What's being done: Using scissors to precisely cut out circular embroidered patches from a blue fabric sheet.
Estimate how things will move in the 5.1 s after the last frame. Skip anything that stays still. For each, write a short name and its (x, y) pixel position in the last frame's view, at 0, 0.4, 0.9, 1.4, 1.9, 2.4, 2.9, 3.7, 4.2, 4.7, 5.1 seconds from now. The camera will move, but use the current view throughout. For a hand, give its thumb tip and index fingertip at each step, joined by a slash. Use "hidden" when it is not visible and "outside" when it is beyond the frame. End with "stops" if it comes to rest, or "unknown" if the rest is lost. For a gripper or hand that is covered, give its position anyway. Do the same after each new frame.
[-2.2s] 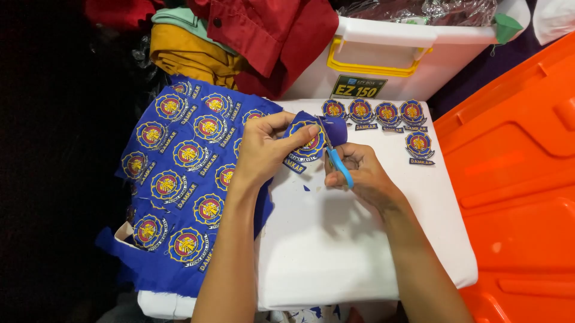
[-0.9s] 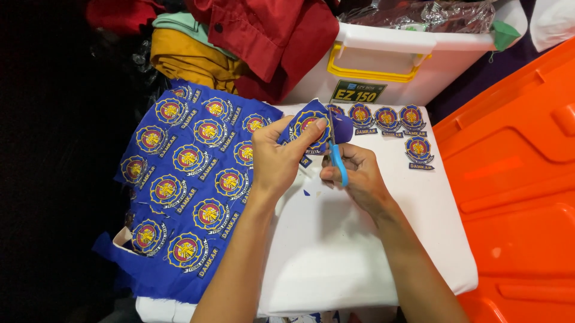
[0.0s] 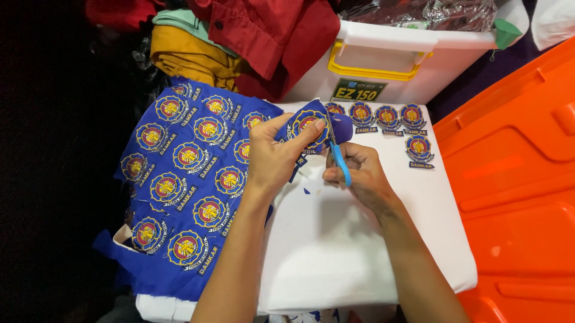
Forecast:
left hand: (332, 120)/(324, 127) (326, 124)/(319, 129) (325, 127)/(317, 133) (325, 128)/(316, 135) (329, 129)/(320, 138) (326, 131)/(317, 138) (324, 132)/(315, 136) (330, 136)/(319, 145) (322, 131)/(312, 143) (321, 129)/(313, 135) (323, 127)/(318, 126)
right hand: (321, 171)/(334, 172) (318, 175)/(334, 174) (321, 176)/(335, 173) (322, 178)/(334, 172) stops

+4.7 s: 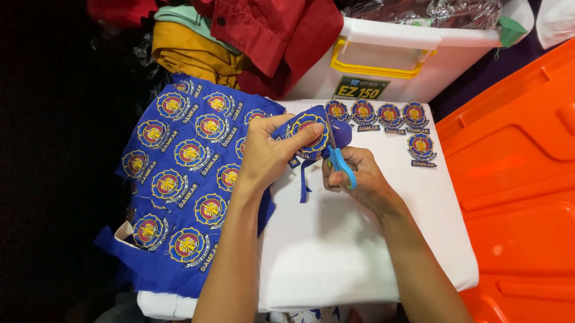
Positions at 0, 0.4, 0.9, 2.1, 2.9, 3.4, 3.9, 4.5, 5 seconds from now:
left hand: (323, 127)/(315, 132) (325, 124)/(320, 123) (325, 124)/(322, 123) (329, 123)/(325, 121) (326, 123)/(324, 120) (328, 120)/(324, 119) (330, 118)/(325, 116) stops
right hand: (325, 178)/(335, 175) (326, 179)/(335, 176) (328, 176)/(335, 178) (330, 173)/(335, 178) (326, 170)/(336, 175) (326, 166)/(337, 172) (327, 166)/(335, 171) (326, 166)/(328, 167) (325, 164)/(326, 166)

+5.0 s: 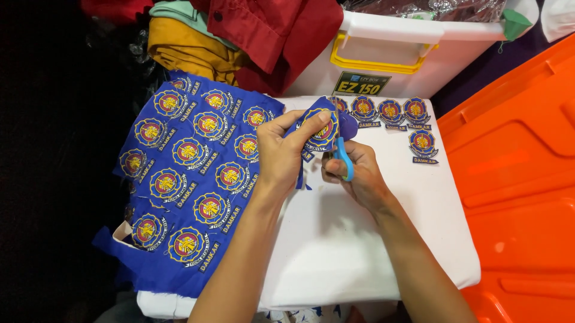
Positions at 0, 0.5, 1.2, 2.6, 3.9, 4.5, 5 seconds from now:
blue-handled scissors: (340, 142) (340, 141) (337, 141) (373, 209) (372, 197) stops
blue fabric piece with one embroidered patch: (319, 126) (319, 126) (317, 126) (348, 178) (360, 153) (362, 156) (364, 161)
left hand: (333, 115)/(329, 113) (334, 115)/(328, 113) (329, 114)/(325, 112) (367, 179)/(362, 172) (367, 169)/(362, 153) (371, 172)/(368, 160) (372, 178)/(372, 162)
right hand: (326, 162)/(326, 164) (324, 163)/(329, 165) (321, 160)/(326, 163) (356, 235)/(359, 227) (349, 216)/(361, 218) (352, 217)/(357, 213) (355, 220)/(358, 213)

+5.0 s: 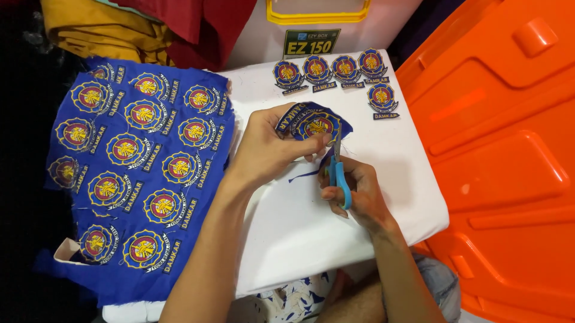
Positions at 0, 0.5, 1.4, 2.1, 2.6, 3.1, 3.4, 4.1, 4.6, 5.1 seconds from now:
blue fabric piece with one embroidered patch: (316, 127) (316, 126) (314, 128) (314, 130) (310, 131) (309, 131) (310, 130) (313, 129) (316, 130) (313, 139)
left hand: (327, 143)/(325, 126) (327, 143)/(321, 128) (328, 144)/(320, 131) (323, 145)/(318, 128) (319, 147)/(313, 130) (317, 149)/(312, 131) (318, 147)/(313, 131) (329, 146)/(319, 132) (334, 141)/(325, 127) (325, 142)/(317, 134)

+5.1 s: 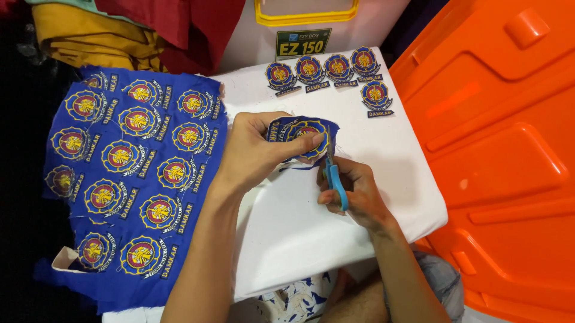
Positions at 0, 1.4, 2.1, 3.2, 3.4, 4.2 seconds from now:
right hand: (317, 197)/(321, 184) (318, 189)/(333, 188) stops

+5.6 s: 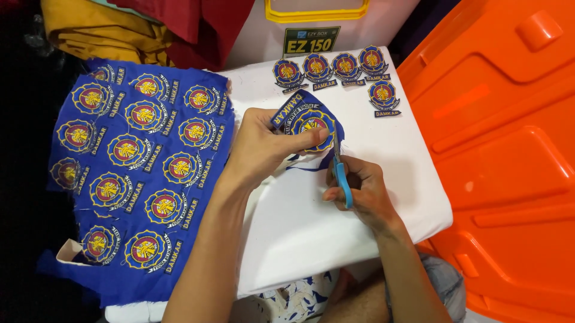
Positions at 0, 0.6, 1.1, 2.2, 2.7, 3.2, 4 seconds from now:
blue fabric piece with one embroidered patch: (310, 127) (311, 130) (309, 131) (305, 131) (313, 132) (318, 141) (325, 139)
left hand: (328, 138)/(317, 132) (328, 140)/(316, 136) (325, 139)/(314, 136) (318, 140)/(307, 137) (329, 140)/(318, 138) (336, 148)/(326, 143) (344, 136)/(332, 138)
right hand: (321, 193)/(337, 187) (321, 193)/(337, 187) (321, 193)/(339, 188) (321, 195)/(337, 192) (328, 198)/(333, 189) (341, 203)/(331, 194) (335, 191)/(331, 187)

